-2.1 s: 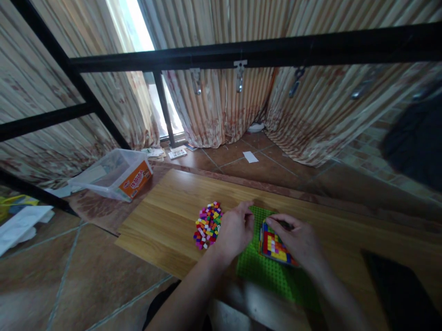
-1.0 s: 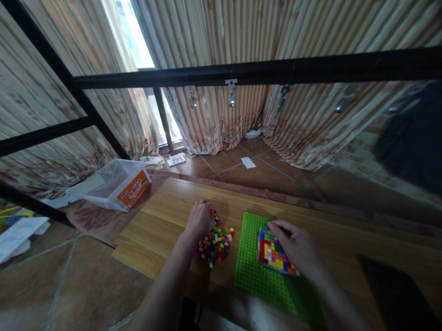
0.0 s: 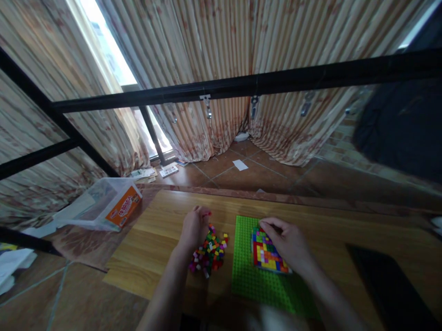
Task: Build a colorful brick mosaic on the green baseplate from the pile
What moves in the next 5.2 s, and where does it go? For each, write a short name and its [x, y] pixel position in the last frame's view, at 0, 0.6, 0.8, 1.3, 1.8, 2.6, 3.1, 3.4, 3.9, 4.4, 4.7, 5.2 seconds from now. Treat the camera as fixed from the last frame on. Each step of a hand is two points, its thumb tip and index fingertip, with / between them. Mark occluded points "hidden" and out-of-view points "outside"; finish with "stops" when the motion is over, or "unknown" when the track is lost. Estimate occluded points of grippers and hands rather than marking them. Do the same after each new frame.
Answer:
small red brick: [209, 212] [248, 220] [250, 219] [253, 220] [282, 217] [254, 235] [254, 236] hidden hidden hidden hidden hidden
left hand: [206, 217]/[212, 216] [247, 226]/[250, 216] [249, 226]/[251, 216] [249, 225]/[250, 218] [240, 225]/[246, 220] [249, 237]/[258, 239] [248, 242]/[259, 240] [248, 242]/[259, 241] [249, 246]/[256, 243] [248, 243]/[257, 239] [243, 230]/[245, 221] [249, 232]/[246, 219]
right hand: [262, 222]/[257, 226] [252, 226]/[244, 223] [255, 226]/[246, 222] [259, 223]/[250, 215] [283, 218]/[279, 216] [257, 236]/[253, 233] [258, 237]/[255, 230] [259, 229]/[256, 228] [256, 231]/[254, 229] [255, 231]/[253, 230] [262, 225]/[257, 224] [251, 233]/[244, 228]

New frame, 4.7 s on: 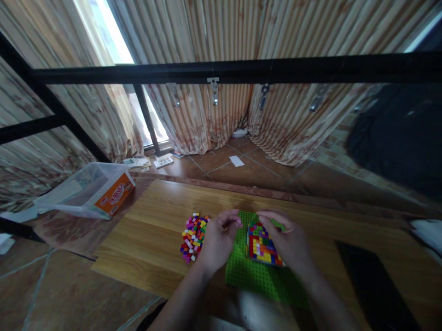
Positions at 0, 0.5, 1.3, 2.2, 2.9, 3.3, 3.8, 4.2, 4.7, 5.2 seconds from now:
small pink brick: [238, 222] [246, 225] [262, 223] [257, 233] [255, 232] hidden hidden hidden hidden hidden
left hand: [240, 223]/[242, 214] [248, 225]/[245, 212] [243, 223]/[242, 217] [254, 228]/[252, 224] [255, 228]/[254, 224] [255, 228]/[253, 223] [246, 215]/[249, 221] [194, 210]/[199, 207] [192, 215]/[198, 217] [195, 215]/[200, 216]
right hand: [260, 219]/[254, 217] [249, 226]/[242, 221] [262, 226]/[258, 223] [257, 229]/[257, 233] [259, 231]/[256, 238] [260, 230]/[257, 236] [272, 219]/[266, 222] [269, 222]/[266, 224] [265, 222]/[262, 224] [263, 223]/[261, 225]

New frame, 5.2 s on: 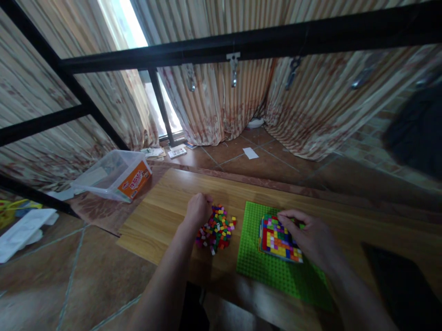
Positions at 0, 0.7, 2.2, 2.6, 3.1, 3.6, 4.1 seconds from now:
small lime-green brick: hidden [264, 214] [276, 220] [272, 223] [273, 223] [273, 224] hidden
left hand: [208, 203]/[212, 205] [263, 214]/[260, 216] [264, 215]/[265, 219] [263, 219]/[267, 223] [264, 220]/[267, 223] [265, 220]/[267, 223] [268, 211]/[266, 214]
right hand: [279, 216]/[276, 218] [274, 216]/[265, 210] [280, 221]/[273, 219] [274, 224]/[271, 220] [271, 223]/[271, 220] [271, 223]/[273, 220] [284, 212]/[280, 211]

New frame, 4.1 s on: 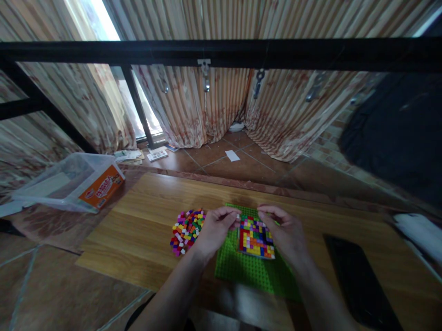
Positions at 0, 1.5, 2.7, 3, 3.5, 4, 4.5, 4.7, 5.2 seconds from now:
small pale brick: [238, 217] [259, 218] [251, 222] [250, 222] [250, 222] hidden hidden hidden hidden
left hand: [243, 213]/[242, 216] [242, 215]/[241, 215] [248, 221]/[246, 219] [250, 221]/[246, 217] [247, 221]/[247, 218] [216, 205]/[219, 203] [194, 217]/[203, 216] [193, 219]/[206, 216] [198, 215]/[205, 215]
right hand: [258, 213]/[255, 212] [261, 219]/[253, 215] [251, 224]/[251, 220] [250, 225]/[250, 219] [250, 226]/[249, 218] [256, 220]/[252, 216] [259, 213]/[255, 213] stops

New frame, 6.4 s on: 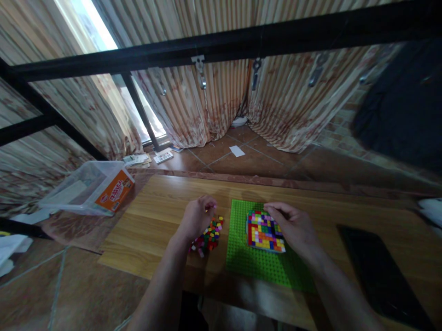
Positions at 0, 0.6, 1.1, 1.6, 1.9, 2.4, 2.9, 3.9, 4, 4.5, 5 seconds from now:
small light pink brick: [207, 209] [246, 214] [268, 208] [262, 218] [262, 217] hidden hidden hidden hidden hidden hidden
small orange brick: hidden hidden hidden hidden hidden hidden hidden [257, 215] [257, 215] [275, 212] [267, 220]
left hand: [213, 209]/[216, 210] [244, 217]/[246, 202] [244, 213]/[247, 203] [249, 213]/[254, 210] [252, 214]/[258, 211] [239, 209]/[244, 205] [207, 205]/[206, 206] [261, 218]/[257, 214] [262, 219]/[258, 215] [215, 203]/[217, 204] [214, 203]/[217, 205]
right hand: [268, 207]/[263, 208] [250, 215]/[245, 213] [269, 211]/[267, 210] [263, 219]/[263, 219] [261, 220]/[264, 218] [261, 220]/[261, 217] [276, 207]/[275, 205] [260, 220]/[252, 215] [260, 221]/[252, 216] [276, 215]/[273, 212] [267, 222]/[265, 220]

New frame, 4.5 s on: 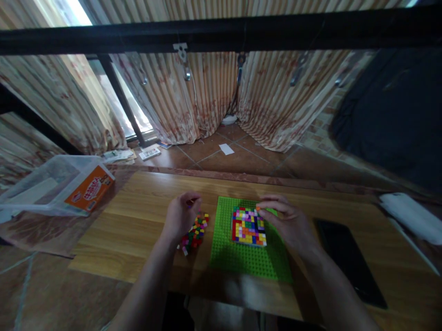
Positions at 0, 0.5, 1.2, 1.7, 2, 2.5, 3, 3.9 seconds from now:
small orange brick: [258, 208] [250, 215] [250, 218] hidden hidden hidden hidden hidden
small yellow brick: hidden hidden hidden hidden [190, 208] [227, 211] [260, 209] [255, 214]
left hand: [201, 201]/[203, 201] [199, 201]/[203, 202] [183, 206]/[188, 204] [189, 215]/[196, 211] [189, 210]/[195, 209] [227, 214]/[230, 211] [235, 213]/[235, 209] [241, 214]/[240, 208]
right hand: [259, 210]/[256, 208] [251, 217]/[249, 216] [249, 219]/[252, 216] [249, 219]/[250, 216] [258, 210]/[258, 206] [243, 217]/[238, 210] [258, 214]/[254, 212] [255, 215]/[257, 215]

